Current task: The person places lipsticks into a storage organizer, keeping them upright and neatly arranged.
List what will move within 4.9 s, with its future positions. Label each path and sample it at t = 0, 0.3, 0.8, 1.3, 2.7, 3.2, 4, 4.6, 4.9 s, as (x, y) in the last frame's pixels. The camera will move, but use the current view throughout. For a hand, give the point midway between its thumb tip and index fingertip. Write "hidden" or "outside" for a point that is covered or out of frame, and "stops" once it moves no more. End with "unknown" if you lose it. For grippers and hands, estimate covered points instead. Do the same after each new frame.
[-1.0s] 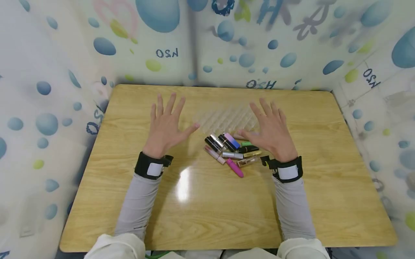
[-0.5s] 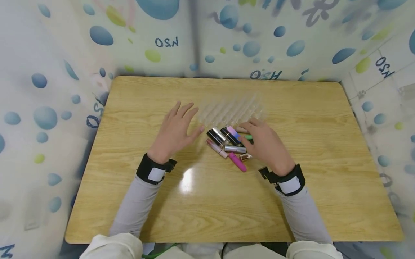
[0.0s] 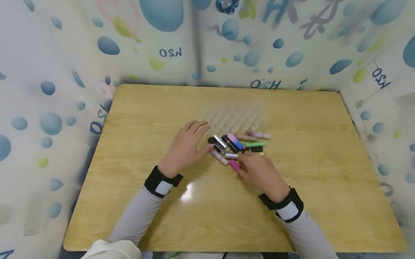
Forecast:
hot pink lipstick: (235, 165) (235, 165) (237, 169) (237, 168) (224, 152) (223, 146) (224, 137) (226, 135) (231, 134)
left hand: (208, 134) (210, 139) (212, 143) (215, 149) (219, 153) (217, 148) (221, 141) (222, 141) (219, 136)
right hand: (235, 167) (237, 176) (237, 177) (240, 173) (227, 154) (225, 149) (224, 134) (224, 134) (229, 131)

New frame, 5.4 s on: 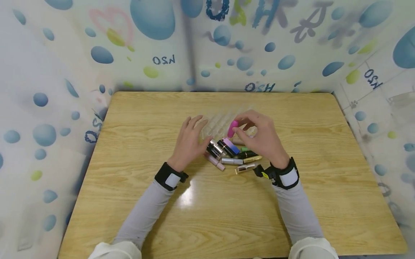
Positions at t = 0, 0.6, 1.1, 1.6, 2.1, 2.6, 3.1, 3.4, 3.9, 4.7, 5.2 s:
hot pink lipstick: (232, 129) (243, 115) (247, 108) (252, 103) (251, 104) (252, 106) (252, 108) (252, 108) (252, 110) stops
right hand: (231, 126) (241, 112) (246, 104) (250, 98) (250, 99) (251, 101) (251, 103) (251, 103) (251, 105) (249, 108) (249, 109)

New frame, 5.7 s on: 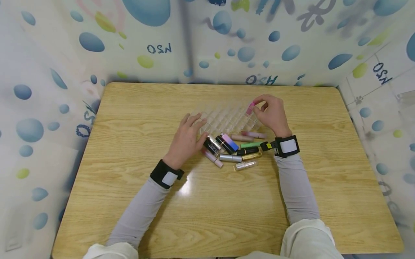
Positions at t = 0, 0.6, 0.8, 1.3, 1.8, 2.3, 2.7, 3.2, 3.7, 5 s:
clear-capped rose gold lipstick: (245, 165) (245, 165) (245, 165) (245, 165) (245, 165) (243, 165) (243, 165) (244, 160) (234, 152) (223, 139)
right hand: (250, 105) (250, 102) (250, 102) (246, 131) (243, 155) (244, 167) (245, 167) (245, 162) (235, 152) (225, 139)

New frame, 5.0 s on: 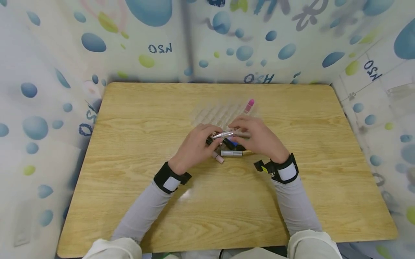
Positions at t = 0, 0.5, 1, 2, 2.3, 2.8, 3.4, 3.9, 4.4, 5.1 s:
clear-capped rose gold lipstick: (224, 135) (228, 132) (229, 133) (228, 134) (227, 135) (227, 135) (229, 130) (229, 126) (233, 119) (239, 105)
left hand: (220, 137) (220, 136) (221, 135) (223, 139) (222, 139) (223, 139) (210, 127) (206, 125) stops
right hand: (226, 135) (229, 131) (229, 131) (227, 132) (225, 134) (224, 135) (227, 129) (228, 125) (232, 116) (238, 101)

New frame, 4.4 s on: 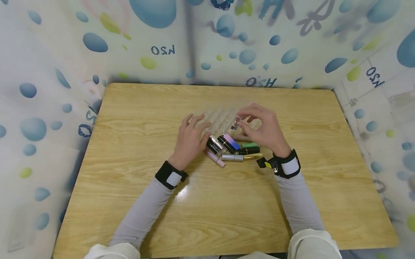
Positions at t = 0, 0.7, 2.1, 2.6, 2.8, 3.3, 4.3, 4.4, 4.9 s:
clear-capped rose gold lipstick: (236, 122) (242, 109) (249, 96) (249, 99) (248, 99) (247, 101) (245, 105) stops
right hand: (235, 119) (242, 104) (249, 89) (249, 93) (248, 94) (246, 95) (244, 100) stops

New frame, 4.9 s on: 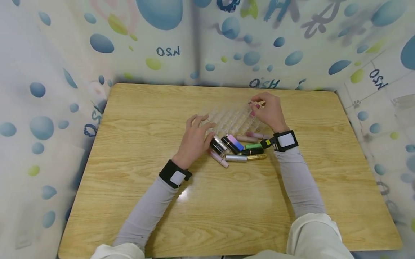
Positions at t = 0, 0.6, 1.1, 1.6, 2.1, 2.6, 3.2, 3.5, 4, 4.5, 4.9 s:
silver lipstick: (236, 158) (236, 158) (236, 158) (236, 158) (236, 158) (237, 157) (239, 158) (237, 157) (236, 152) (235, 142) (235, 140)
left hand: (211, 129) (211, 128) (211, 128) (212, 129) (222, 135) (229, 147) (232, 153) (231, 156) (230, 153) (230, 144) (229, 143)
right hand: (247, 103) (250, 102) (251, 109) (242, 133) (239, 158) (237, 159) (243, 159) (241, 159) (237, 154) (236, 140) (237, 141)

